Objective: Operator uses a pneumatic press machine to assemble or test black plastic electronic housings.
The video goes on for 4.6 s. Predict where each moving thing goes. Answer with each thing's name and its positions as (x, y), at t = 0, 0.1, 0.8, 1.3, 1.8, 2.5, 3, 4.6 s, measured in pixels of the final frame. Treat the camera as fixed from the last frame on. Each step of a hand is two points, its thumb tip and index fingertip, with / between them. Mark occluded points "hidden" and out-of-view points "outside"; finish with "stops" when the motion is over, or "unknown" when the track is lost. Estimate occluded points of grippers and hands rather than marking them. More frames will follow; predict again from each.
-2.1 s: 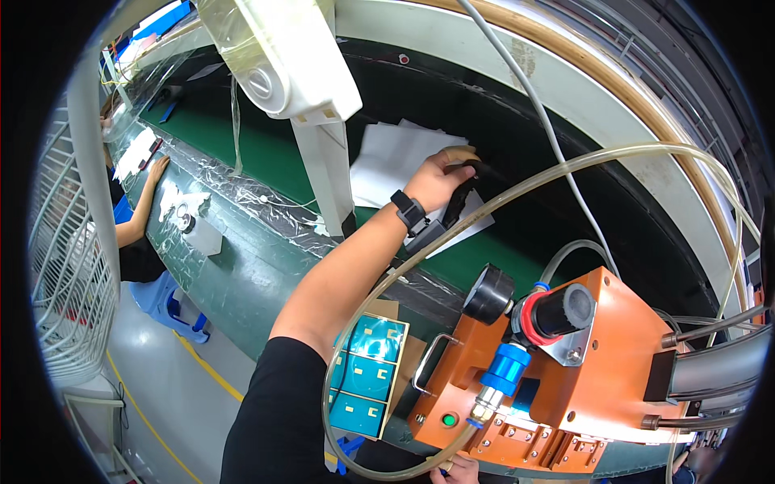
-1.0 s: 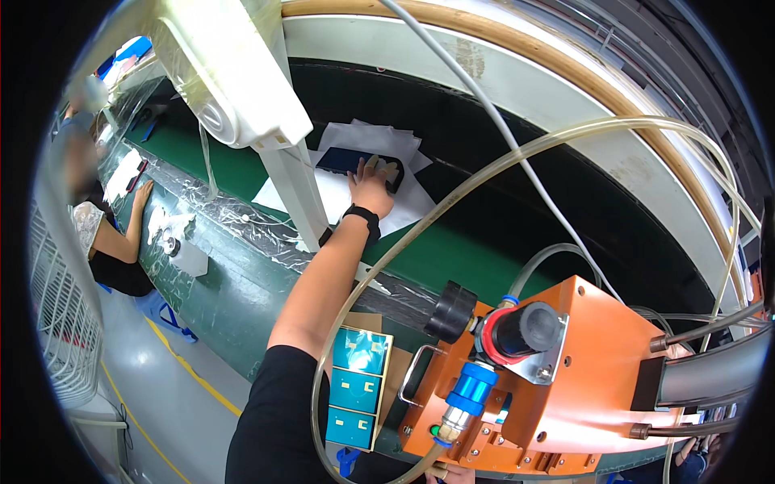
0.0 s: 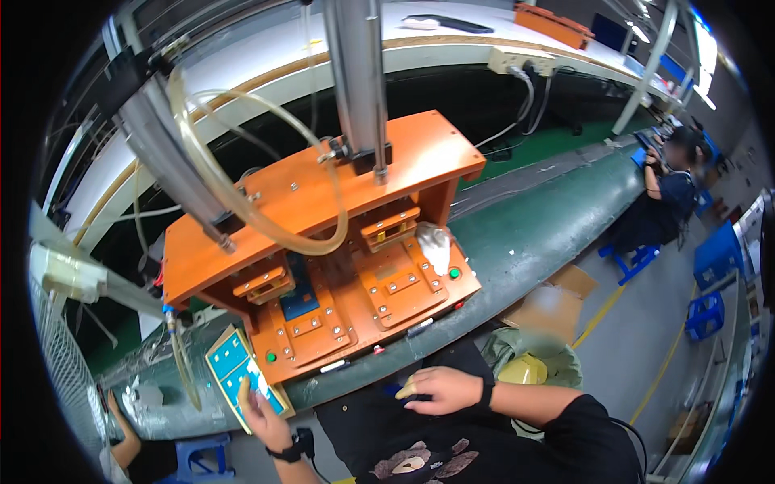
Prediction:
black plastic housing: hidden hidden (478, 150) (503, 158) (510, 288) (339, 334) (305, 314) (318, 314)
blue adhesive film: (251, 408) (251, 408) (251, 408) (251, 408) (251, 408) (251, 408) hidden (267, 403)
left hand: (258, 395)/(246, 380) (261, 379)/(248, 363) (254, 367)/(252, 359) (255, 370)/(251, 361) (296, 397)/(277, 378) (355, 392)/(333, 353) (308, 348)/(293, 308) (288, 403)/(263, 391)
right hand: (413, 408)/(403, 397) (436, 398)/(424, 388) (476, 171)/(501, 159) (499, 161)/(504, 166) (524, 357)/(501, 327) (386, 366)/(340, 360) (414, 401)/(390, 380) (359, 407)/(350, 403)

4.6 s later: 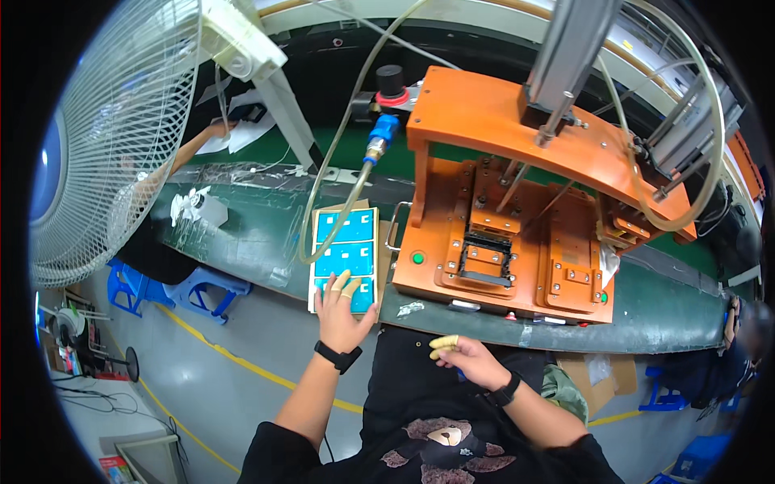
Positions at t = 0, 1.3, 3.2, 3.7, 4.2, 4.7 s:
black plastic housing: hidden hidden hidden hidden (628, 211) (635, 230)
blue adhesive film: (348, 294) (239, 306) (460, 232) hidden hidden hidden
left hand: (369, 308)/(354, 281) (220, 308)/(223, 305) (446, 199)/(451, 185) (440, 247)/(440, 220) (410, 270)/(405, 239) (402, 263)/(400, 243)
right hand: (440, 354)/(431, 345) (415, 332)/(418, 314) (604, 233)/(606, 232) (609, 236)/(606, 235) (620, 211)/(634, 210) (633, 231)/(641, 228)

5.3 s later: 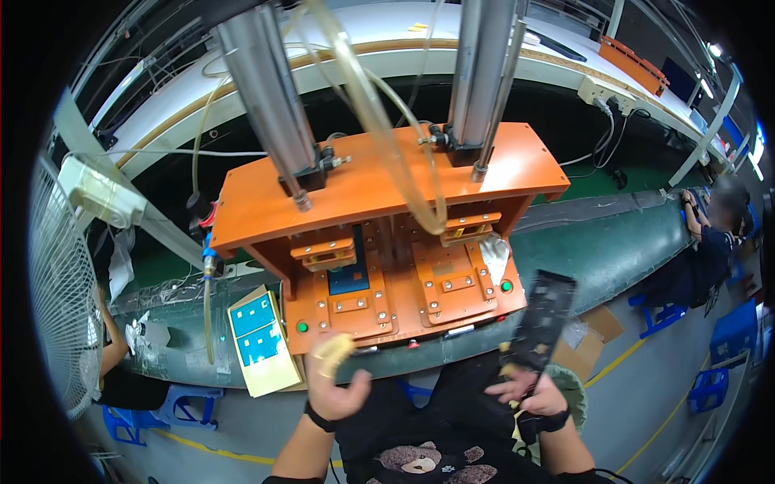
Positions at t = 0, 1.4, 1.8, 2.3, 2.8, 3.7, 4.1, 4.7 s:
black plastic housing: (539, 327) (348, 296) (348, 304) (348, 304) (348, 304) (345, 294) (556, 292) (518, 211)
blue adhesive film: (260, 345) (260, 345) (260, 345) (262, 343) (267, 339) (337, 426) (346, 308) (339, 275)
left hand: (365, 376)/(349, 343) (342, 335)/(348, 292) (323, 368)/(303, 325) (293, 353)/(276, 334) (262, 339)/(260, 338) (310, 405)/(311, 401) (318, 274)/(317, 266) (315, 255)/(314, 243)
right hand: (521, 405)/(508, 358) (428, 389)/(425, 371) (427, 385)/(426, 372) (385, 402)/(381, 386) (308, 410)/(294, 376) (365, 331)/(360, 317) (609, 293)/(598, 279) (524, 214)/(513, 216)

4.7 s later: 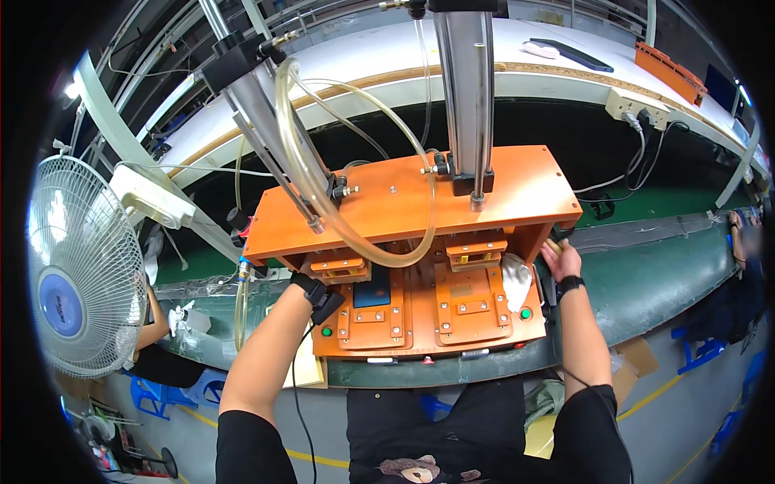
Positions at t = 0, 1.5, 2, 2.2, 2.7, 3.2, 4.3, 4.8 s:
black plastic housing: hidden hidden hidden hidden (608, 255) (442, 359) (370, 307) (363, 313)
left hand: (353, 266)/(353, 254) (377, 284)/(380, 273) (360, 297)/(360, 278) (343, 339)/(338, 307) (355, 391)/(345, 365) (421, 459)/(425, 408) (369, 345)/(371, 299) (343, 369)/(327, 327)
right hand: (566, 237)/(555, 239) (544, 223)/(544, 225) (550, 202)/(550, 203) (550, 198)/(549, 199) (620, 271)/(612, 273) (459, 448)/(433, 398) (450, 423)/(436, 387) (446, 418)/(429, 385)

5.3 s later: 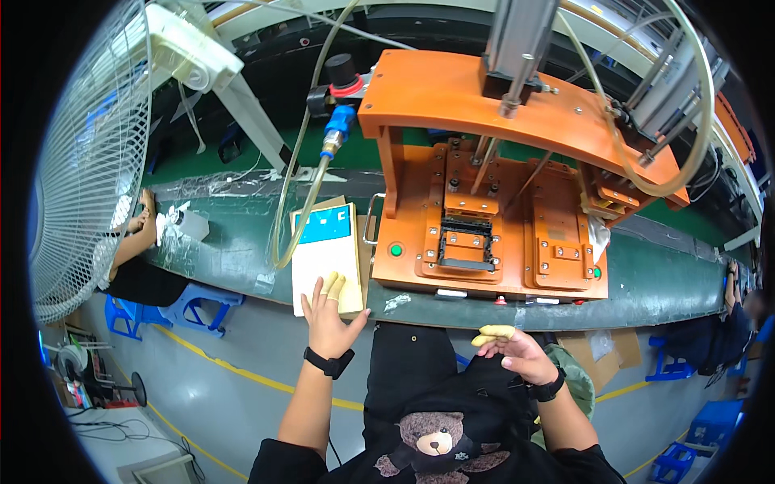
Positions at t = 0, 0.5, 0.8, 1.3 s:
yellow backing sheet with blue film: (326, 259) (320, 259) (312, 256) (370, 337)
left hand: (365, 313)/(342, 281) (339, 303)/(335, 298) (324, 310)/(317, 305) (401, 380)/(388, 347)
right hand: (499, 365)/(484, 332) (446, 358)/(428, 327) (401, 350)/(385, 332) (393, 313)/(387, 309)

